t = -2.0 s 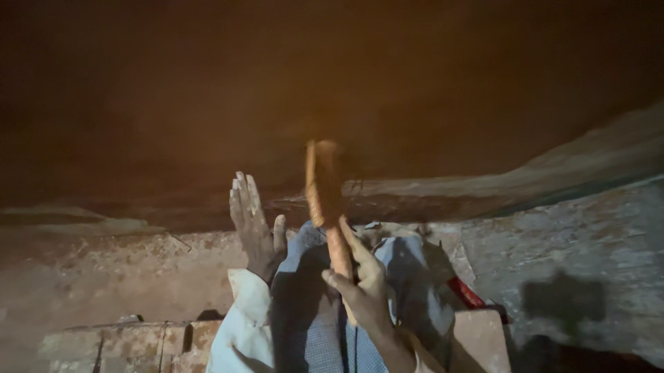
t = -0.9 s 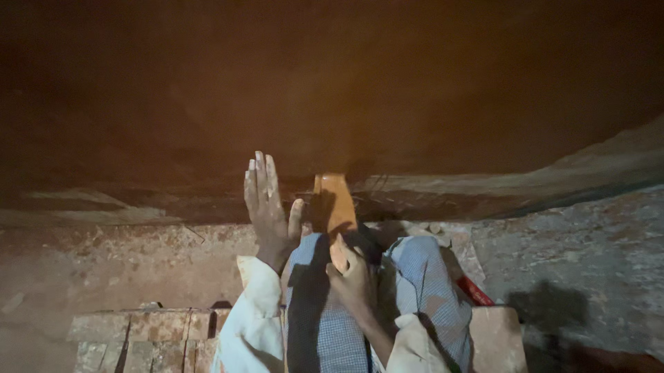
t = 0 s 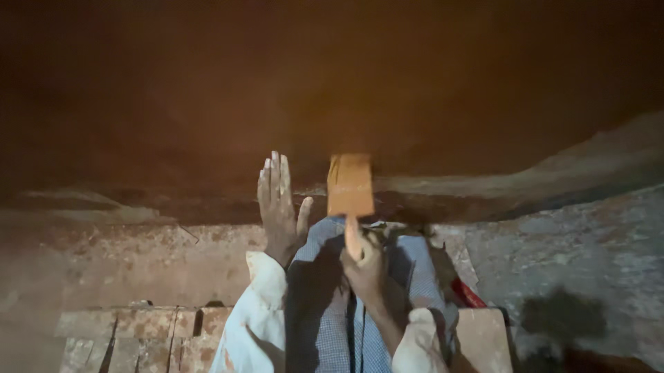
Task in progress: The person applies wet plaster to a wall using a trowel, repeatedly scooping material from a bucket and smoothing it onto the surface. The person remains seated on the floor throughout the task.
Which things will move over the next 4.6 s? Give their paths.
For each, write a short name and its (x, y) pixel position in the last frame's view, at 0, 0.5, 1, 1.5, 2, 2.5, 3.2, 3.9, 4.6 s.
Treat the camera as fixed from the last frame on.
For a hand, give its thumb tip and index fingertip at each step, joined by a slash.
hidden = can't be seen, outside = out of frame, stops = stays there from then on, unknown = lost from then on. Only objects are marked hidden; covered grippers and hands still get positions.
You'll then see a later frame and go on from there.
wide paint brush coated in orange-brown: (351, 205) (378, 190) (388, 197) (395, 179) (341, 209) (361, 204) (380, 220) (467, 234) (490, 220)
left hand: (309, 196)/(281, 159) (281, 235)/(249, 187) (300, 321)/(273, 235) (293, 326)/(267, 237) (271, 322)/(250, 235) (300, 273)/(272, 211) (299, 217)/(268, 185) (308, 219)/(273, 190) (317, 201)/(285, 169)
right hand: (342, 246)/(353, 228) (370, 246)/(381, 235) (382, 243)/(392, 228) (387, 240)/(413, 219) (340, 257)/(353, 236) (380, 229)/(369, 224) (382, 254)/(390, 226) (451, 244)/(451, 239) (483, 235)/(477, 237)

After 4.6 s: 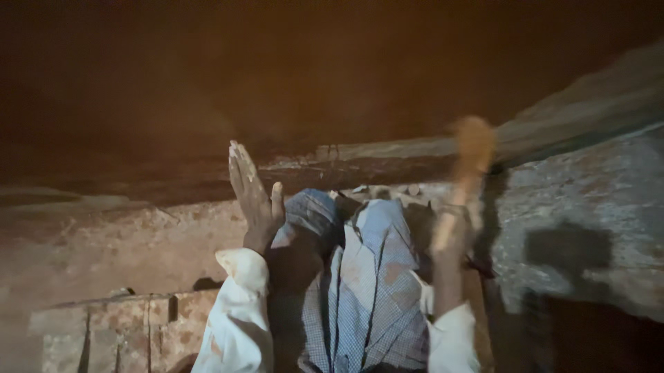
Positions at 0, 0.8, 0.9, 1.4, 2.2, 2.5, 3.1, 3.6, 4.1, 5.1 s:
wide paint brush coated in orange-brown: (466, 181) (447, 161) (509, 171) (333, 184) (371, 166) (322, 185) (314, 123) (271, 129) (284, 169) (530, 183)
left hand: (278, 180)/(241, 148) (263, 193)/(220, 156) (261, 190)/(219, 151) (258, 174)/(208, 129) (261, 163)/(211, 118) (256, 173)/(206, 128) (236, 166)/(186, 116) (207, 169)/(155, 119) (202, 176)/(154, 134) (261, 160)/(219, 117)
right hand: (458, 197)/(453, 199) (441, 199)/(444, 191) (495, 205)/(500, 196) (346, 243)/(352, 198) (364, 205)/(374, 177) (315, 227)/(327, 193) (303, 198)/(315, 182) (272, 202)/(290, 146) (290, 224)/(301, 193) (534, 195)/(511, 183)

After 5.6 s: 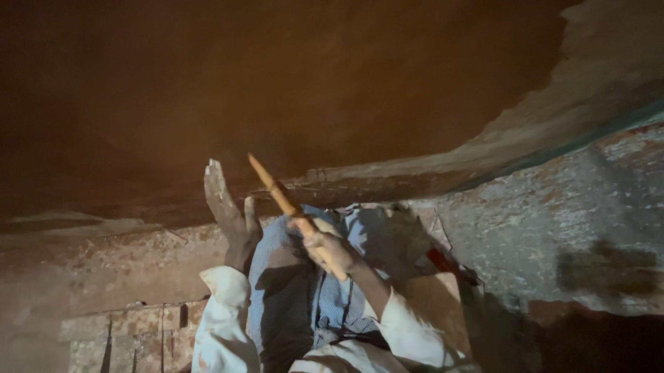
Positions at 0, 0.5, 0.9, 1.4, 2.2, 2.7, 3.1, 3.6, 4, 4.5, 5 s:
wide paint brush coated in orange-brown: (292, 212) (474, 197) (313, 194) (443, 184) (319, 182) (346, 181) (233, 242) (220, 365) (203, 369) outside outside
left hand: (249, 194)/(218, 165) (266, 184)/(231, 151) (258, 189)/(222, 159) (295, 181)/(263, 151) (248, 186)/(214, 160) (240, 209)/(199, 188) outside outside outside outside outside
right hand: (311, 242)/(298, 224) (479, 202)/(461, 195) (320, 227)/(317, 213) (444, 202)/(435, 205) (327, 197)/(327, 214) (352, 183)/(341, 193) (253, 273)/(251, 254) (251, 368)/(230, 340) (240, 370)/(211, 356) outside outside/(204, 370)

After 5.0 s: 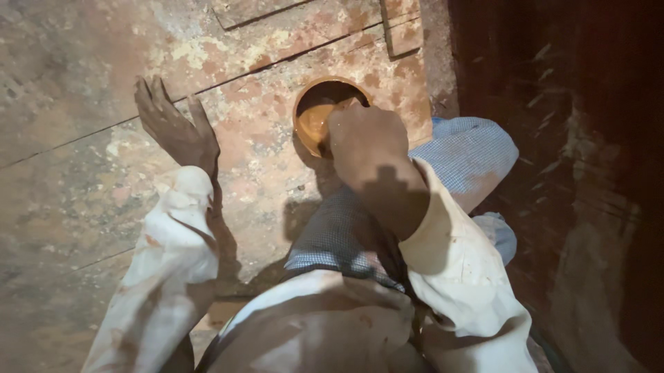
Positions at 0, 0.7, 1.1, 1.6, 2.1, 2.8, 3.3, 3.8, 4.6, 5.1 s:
wide paint brush coated in orange-brown: (330, 122) (342, 127) (358, 162) (365, 189) (371, 195) (366, 201) (365, 205) (363, 179) (423, 199) outside
left hand: (194, 96)/(153, 74) (196, 96)/(156, 73) (194, 95)/(154, 74) (212, 99)/(173, 73) (277, 106)/(293, 88) (293, 113)/(297, 88) (296, 110)/(299, 87) (295, 111)/(297, 87) (298, 96)/(301, 82) outside
right hand: (348, 140)/(348, 140) (366, 166)/(361, 133) (382, 208)/(383, 195) (389, 261)/(397, 240) (386, 265)/(401, 224) (391, 258)/(380, 226) (413, 259)/(396, 249) (403, 222)/(385, 245) (435, 252)/(407, 234) outside

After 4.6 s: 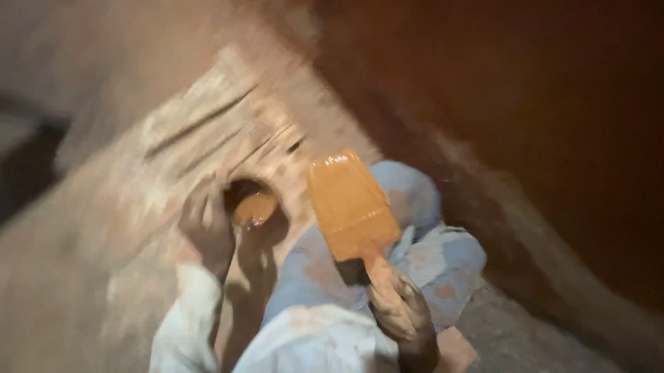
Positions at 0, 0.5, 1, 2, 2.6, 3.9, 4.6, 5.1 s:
wide paint brush coated in orange-brown: (362, 233) outside outside outside (462, 164) (551, 164) (541, 242) (542, 263)
left hand: (215, 187)/(217, 180) (567, 188)/(609, 132) (525, 149)/(555, 91) (523, 144)/(550, 87) (478, 122)/(486, 59) (494, 97)/(507, 32) (488, 139)/(499, 87) (481, 161)/(493, 114)
right hand: (389, 271)/(367, 269) outside/(663, 317) outside outside (427, 199)/(459, 181) (506, 216)/(534, 188) (503, 256)/(523, 247) (499, 286)/(499, 280)

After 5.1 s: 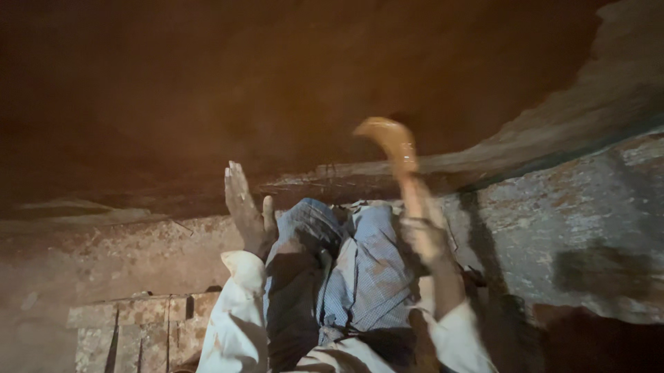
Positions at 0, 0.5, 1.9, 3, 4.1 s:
wide paint brush coated in orange-brown: (407, 174) (395, 183) (301, 212) (278, 194) (496, 171)
left hand: (269, 194)/(238, 167) (267, 195)/(236, 167) (247, 213)/(209, 187) (227, 196)/(192, 159) (265, 171)/(235, 136)
right hand: (403, 218)/(404, 210) (387, 220)/(396, 203) (298, 258)/(313, 223) (274, 239)/(286, 206) (505, 211)/(480, 183)

